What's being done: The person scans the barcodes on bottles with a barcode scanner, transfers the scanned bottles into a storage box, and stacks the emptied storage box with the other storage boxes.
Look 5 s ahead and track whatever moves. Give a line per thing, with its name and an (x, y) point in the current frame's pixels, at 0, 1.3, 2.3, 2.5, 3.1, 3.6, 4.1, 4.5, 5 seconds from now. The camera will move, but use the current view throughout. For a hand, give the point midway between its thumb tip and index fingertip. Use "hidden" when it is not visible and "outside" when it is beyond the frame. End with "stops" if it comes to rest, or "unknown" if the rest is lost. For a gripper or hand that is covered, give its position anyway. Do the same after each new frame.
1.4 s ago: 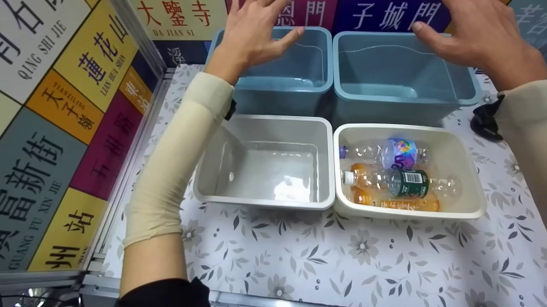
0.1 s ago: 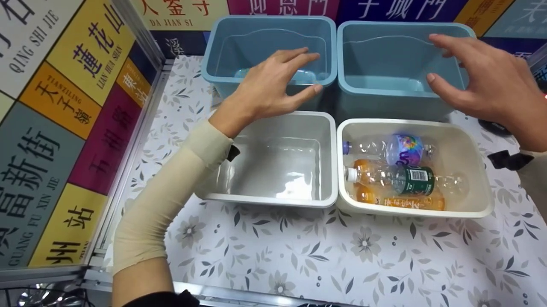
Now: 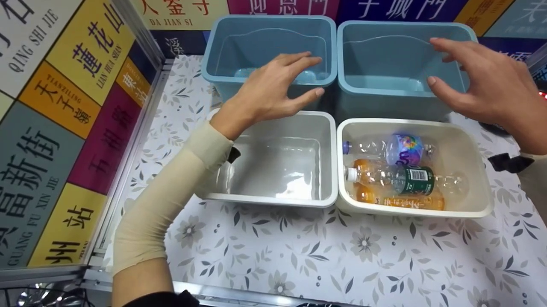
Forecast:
clear water bottle with purple label and cap: (393, 149) (393, 149) (393, 149) (393, 149) (393, 149) (393, 149) (395, 147) (413, 134) (423, 120)
left hand: (326, 74) (350, 112) (358, 124) (359, 127) (357, 131) stops
right hand: (438, 60) (431, 108) (422, 133) (418, 137) (409, 148) (408, 150) (414, 147) (433, 135) (446, 120)

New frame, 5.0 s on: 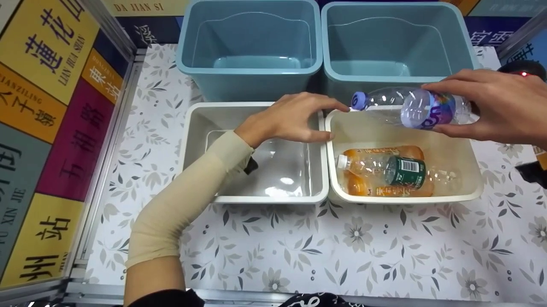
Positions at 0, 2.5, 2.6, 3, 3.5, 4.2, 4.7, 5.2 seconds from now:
clear water bottle with purple label and cap: (413, 107) hidden hidden hidden (517, 75) (512, 76) stops

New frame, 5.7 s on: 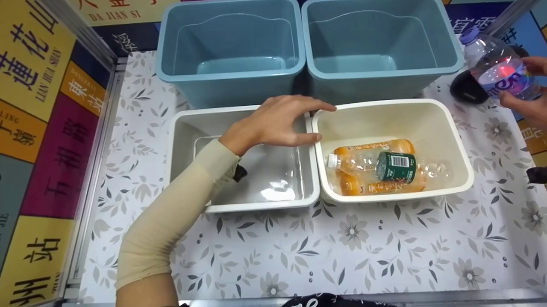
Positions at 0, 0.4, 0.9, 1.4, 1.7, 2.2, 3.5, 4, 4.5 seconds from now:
clear water bottle with purple label and cap: (499, 68) (499, 69) (502, 68) (500, 50) (494, 34) (457, 22) (391, 35) (379, 34) (373, 33)
right hand: (515, 72) (512, 77) (517, 73) (518, 52) (511, 35) (477, 25) (410, 31) (397, 32) (393, 30)

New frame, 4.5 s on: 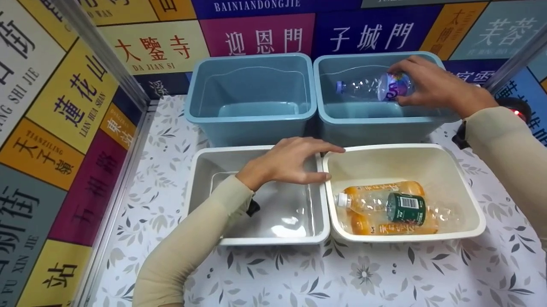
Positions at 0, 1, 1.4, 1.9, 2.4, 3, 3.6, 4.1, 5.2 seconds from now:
clear water bottle with purple label and cap: (377, 87) (366, 111) stops
right hand: (396, 83) (399, 85) (408, 86) (418, 91) (421, 100) (423, 109) (423, 128) (420, 141) (407, 167)

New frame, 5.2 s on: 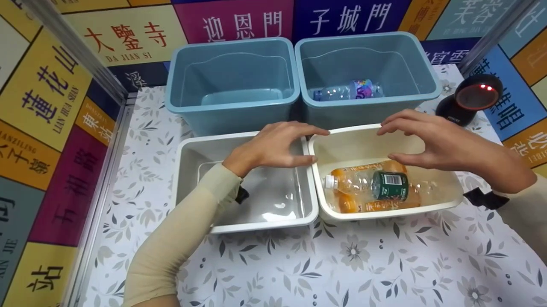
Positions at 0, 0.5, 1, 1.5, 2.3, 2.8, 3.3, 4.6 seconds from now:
clear water bottle with green label and white cap: (382, 184) (382, 184) (382, 184) (382, 184) (382, 184) (381, 184) (381, 184) (390, 162)
right hand: (390, 144) (383, 152) (379, 157) (375, 161) (373, 176) (376, 180) (378, 182) (389, 161)

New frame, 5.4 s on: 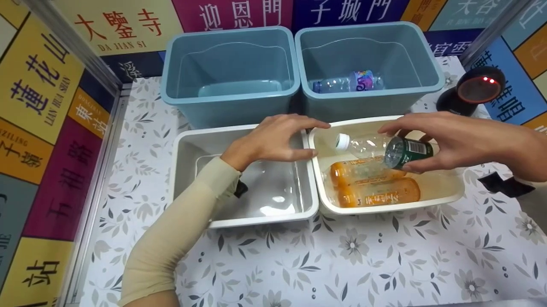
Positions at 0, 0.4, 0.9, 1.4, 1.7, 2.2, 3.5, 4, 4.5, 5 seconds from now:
clear water bottle with green label and white cap: (397, 151) (402, 148) (407, 144) (414, 138) (417, 133) (428, 122) (447, 113) (449, 114) (452, 112) (459, 105)
right hand: (395, 150) (400, 149) (404, 144) (412, 138) (417, 132) (428, 123) (449, 110) (454, 107) (461, 102) (474, 91)

